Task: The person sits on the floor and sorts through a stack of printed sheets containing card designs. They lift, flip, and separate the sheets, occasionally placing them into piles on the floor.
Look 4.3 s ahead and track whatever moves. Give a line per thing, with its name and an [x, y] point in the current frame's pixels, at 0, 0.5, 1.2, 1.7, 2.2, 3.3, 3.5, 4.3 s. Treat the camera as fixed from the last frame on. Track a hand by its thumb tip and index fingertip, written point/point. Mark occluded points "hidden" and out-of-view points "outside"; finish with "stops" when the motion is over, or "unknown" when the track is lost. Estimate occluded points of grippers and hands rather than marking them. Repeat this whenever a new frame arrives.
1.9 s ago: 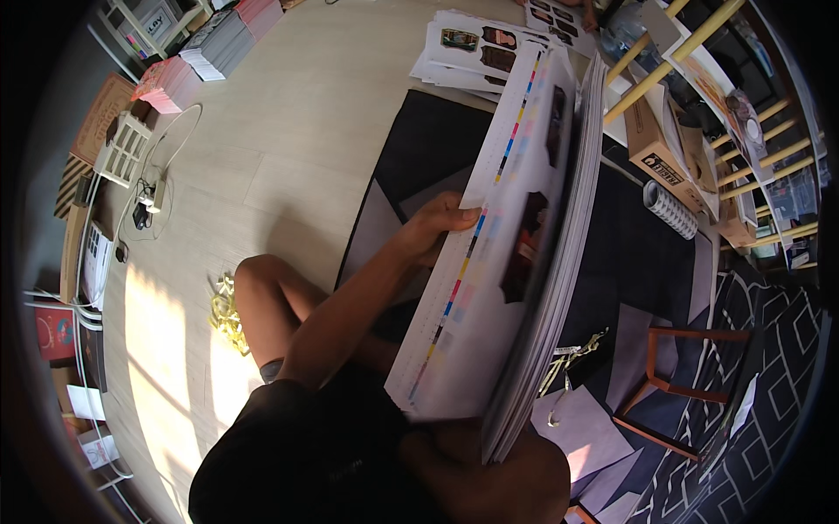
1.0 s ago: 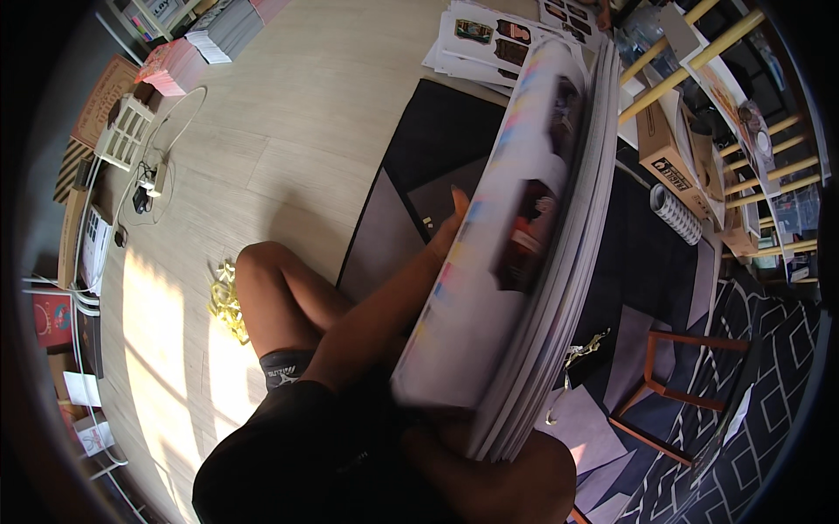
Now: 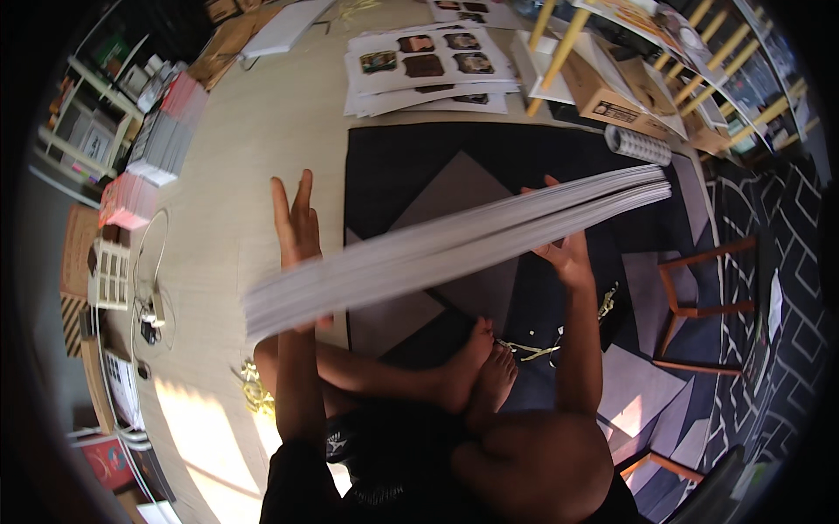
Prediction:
thick stack of printed sheets: [459, 252] [477, 239] [455, 233] [442, 207] [447, 218] [460, 183] [492, 170] [612, 214]
left hand: [348, 297]/[304, 190] [351, 286]/[297, 219] [372, 268]/[340, 226] [367, 248]/[347, 213] [374, 247]/[355, 222] [366, 258]/[342, 235] [383, 239]/[365, 214] [572, 188]/[560, 177]
right hand: [536, 245]/[551, 192] [545, 257]/[561, 185] [527, 239]/[537, 198] outside [524, 23]/[525, 1] [496, 249]/[513, 225] [516, 252]/[533, 232] [598, 269]/[596, 269]

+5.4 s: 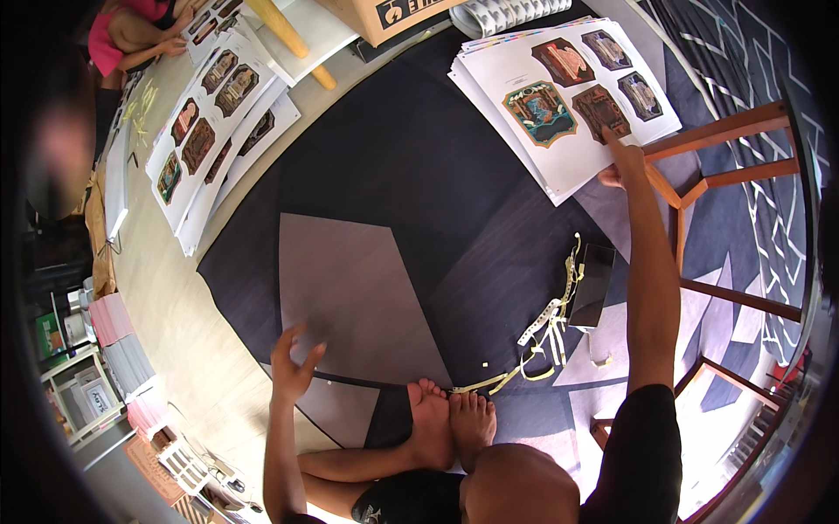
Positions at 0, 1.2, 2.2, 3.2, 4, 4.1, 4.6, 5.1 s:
thick stack of printed sheets: [572, 100] [566, 117] [562, 139] stops
thin stack of printed sheets: hidden hidden [434, 342] [276, 377] [284, 393] [289, 400] [233, 502] [307, 402]
left hand: [323, 346]/[304, 324] [361, 386]/[346, 375] [371, 337]/[381, 327] [266, 423]/[236, 402] [266, 424]/[235, 402] [267, 427]/[237, 404] [235, 452]/[209, 436] [257, 439]/[237, 424]
right hand: [601, 132]/[611, 149] [557, 176]/[571, 160] [520, 458]/[511, 437] [363, 364]/[361, 320] outside unknown

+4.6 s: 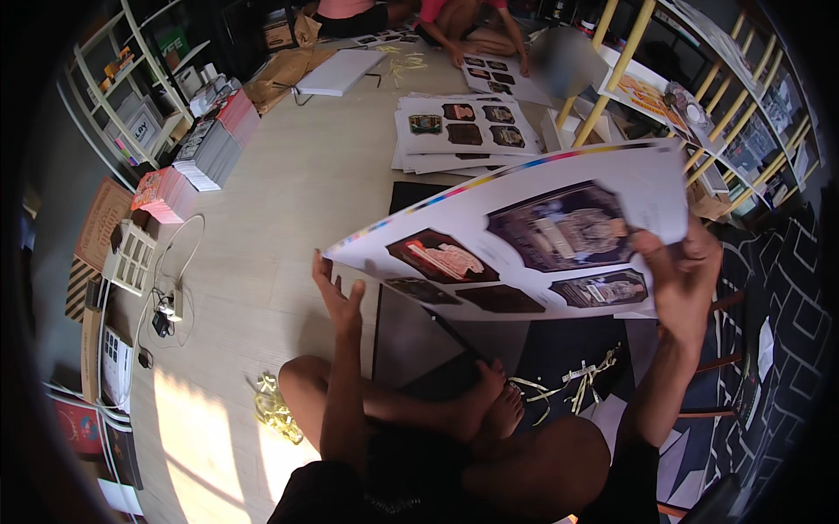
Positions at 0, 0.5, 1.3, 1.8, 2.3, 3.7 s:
thin stack of printed sheets: [518, 249] [475, 295] [477, 306] [476, 290] [476, 288] [499, 274]
left hand: [370, 274]/[334, 248] [367, 294]/[352, 272] [369, 307]/[344, 285] [378, 313]/[360, 296] [422, 336]/[416, 329] [492, 321]/[485, 294]
right hand: [624, 235]/[628, 217] [561, 304]/[569, 288] [550, 308]/[556, 294] [544, 303]/[552, 292] [521, 247]/[536, 230] [542, 326]/[542, 327]

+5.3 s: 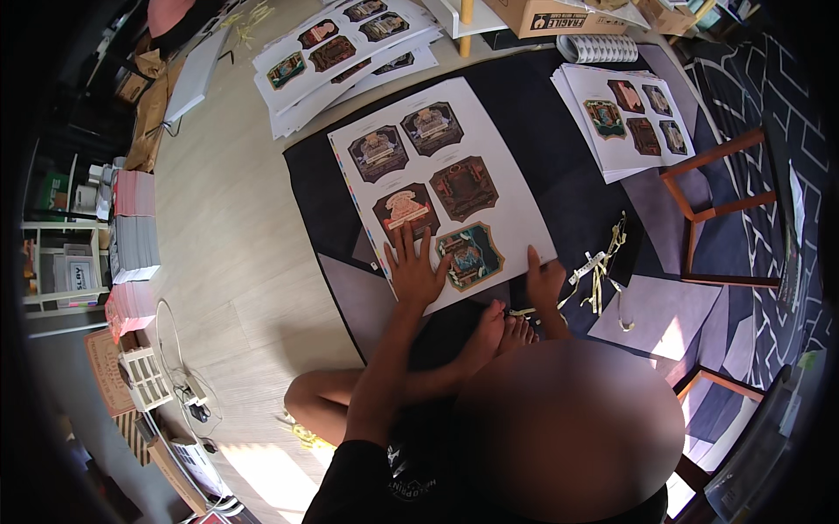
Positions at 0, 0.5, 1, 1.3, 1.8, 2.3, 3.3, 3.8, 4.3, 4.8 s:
thin stack of printed sheets: [433, 193] [430, 191] [430, 194] [427, 192] [419, 196] [424, 195] [424, 191] [422, 191] [411, 194] [426, 193]
right hand: [532, 251]/[530, 258] [530, 248]/[534, 247] [534, 242]/[528, 238] [528, 244]/[528, 247] [517, 249]/[518, 257] [526, 248]/[521, 248] [514, 251]/[513, 252] [512, 257]/[516, 264] [509, 259]/[515, 257] [511, 247]/[508, 247]

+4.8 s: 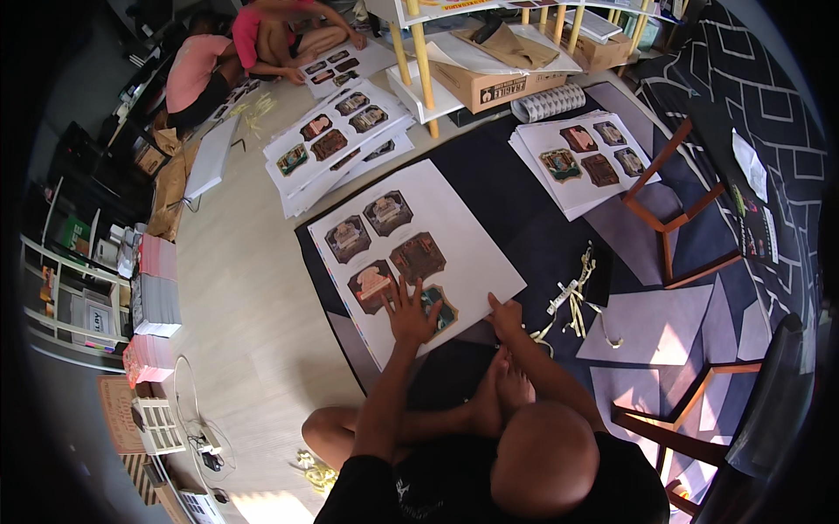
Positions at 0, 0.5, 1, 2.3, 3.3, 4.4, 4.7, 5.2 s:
thin stack of printed sheets: [410, 258] [392, 260] [402, 260] [402, 261] [399, 264] stops
right hand: [489, 294]/[487, 295] [469, 312]/[477, 315] [481, 299]/[481, 297] [473, 303]/[472, 311] [465, 310]/[471, 315] [467, 312]/[466, 314] [463, 309]/[463, 307] [458, 315]/[462, 325]

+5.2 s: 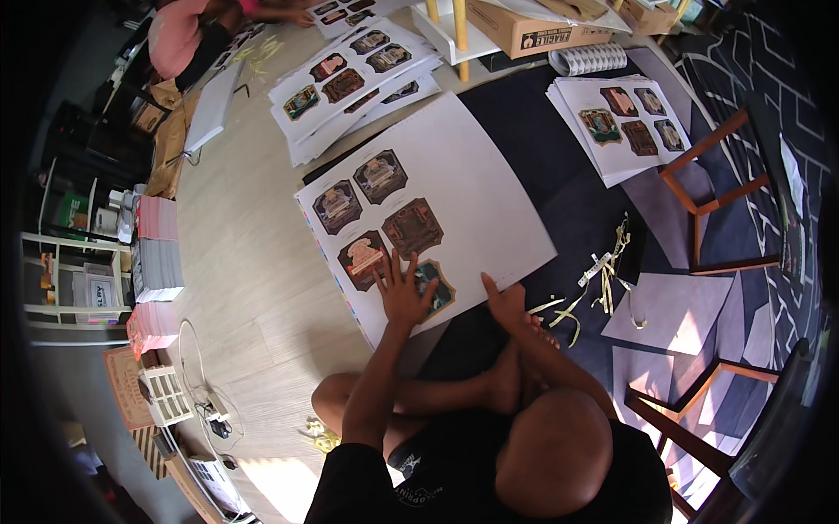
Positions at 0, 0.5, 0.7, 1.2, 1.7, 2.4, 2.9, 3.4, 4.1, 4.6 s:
thin stack of printed sheets: [418, 216] [422, 216] [412, 216] [419, 218] [416, 221] [425, 223] [428, 224] [412, 225] [424, 227] [408, 230]
right hand: [484, 277]/[487, 288] [488, 273]/[487, 285] [479, 280]/[483, 294] [482, 282]/[486, 288] [485, 273]/[480, 267] [469, 279]/[469, 297] [470, 280]/[472, 295] [459, 288]/[469, 300] [473, 280]/[475, 290] [470, 288]/[469, 285]

